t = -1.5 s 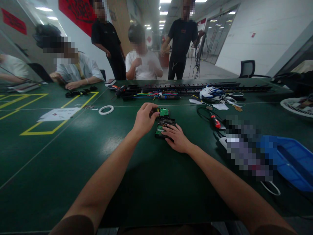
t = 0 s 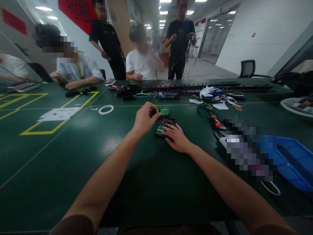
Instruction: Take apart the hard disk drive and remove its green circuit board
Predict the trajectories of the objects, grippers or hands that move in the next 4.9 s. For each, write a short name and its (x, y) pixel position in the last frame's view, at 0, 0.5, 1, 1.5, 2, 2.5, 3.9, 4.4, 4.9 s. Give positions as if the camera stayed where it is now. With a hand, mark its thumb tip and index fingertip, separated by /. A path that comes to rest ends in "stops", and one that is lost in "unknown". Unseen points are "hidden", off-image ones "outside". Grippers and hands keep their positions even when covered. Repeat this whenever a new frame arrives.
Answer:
right hand: (168, 139)/(161, 133) (168, 139)/(161, 133) (168, 139)/(161, 133) (167, 140)/(161, 132) (167, 140)/(161, 132) (173, 131)/(170, 125) (184, 124)/(185, 126) (172, 128)/(170, 129) (162, 130)/(162, 130)

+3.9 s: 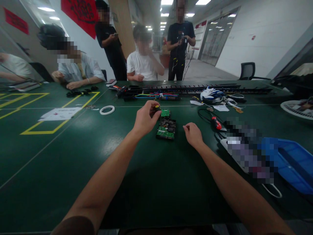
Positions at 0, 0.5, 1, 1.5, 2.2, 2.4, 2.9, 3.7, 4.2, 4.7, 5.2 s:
hard disk drive with green circuit board: (166, 129) (166, 129) (166, 129) (166, 129) (166, 129) (166, 129) (166, 129) (166, 129) (162, 133) (160, 134) (162, 138)
small black and yellow screwdriver: (155, 108) (156, 109) (155, 110) (156, 111) (157, 111) (156, 111) (157, 111) (151, 109) (148, 106) (146, 104) (147, 106)
left hand: (160, 112)/(159, 105) (160, 113)/(159, 106) (160, 113)/(160, 106) (160, 114)/(161, 108) (160, 114)/(161, 108) (160, 114)/(161, 108) (162, 114)/(162, 107) (155, 111)/(155, 106) (152, 109)/(152, 102) stops
right hand: (185, 125)/(185, 127) (173, 130)/(171, 131) (163, 131)/(163, 131) (162, 132)/(162, 132) (162, 133)/(162, 133) (168, 131)/(164, 129) (175, 131)/(173, 126) (173, 120)/(174, 117) (174, 128)/(174, 125) (163, 145)/(161, 121) (166, 147)/(168, 125)

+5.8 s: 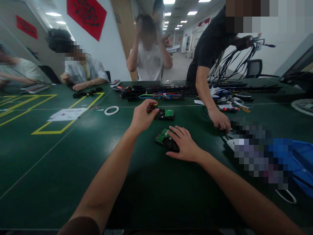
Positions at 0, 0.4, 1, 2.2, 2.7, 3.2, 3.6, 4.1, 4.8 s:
small black and yellow screwdriver: (153, 106) (157, 110) (157, 110) (158, 112) (161, 114) (159, 113) (157, 112) (160, 111) (157, 112)
left hand: (158, 110)/(158, 104) (162, 113)/(162, 108) (162, 113)/(162, 107) (163, 114)/(164, 109) (169, 115)/(167, 110) (162, 112)/(163, 108) (164, 112)/(161, 111) (164, 112)/(165, 107) (162, 111)/(164, 108)

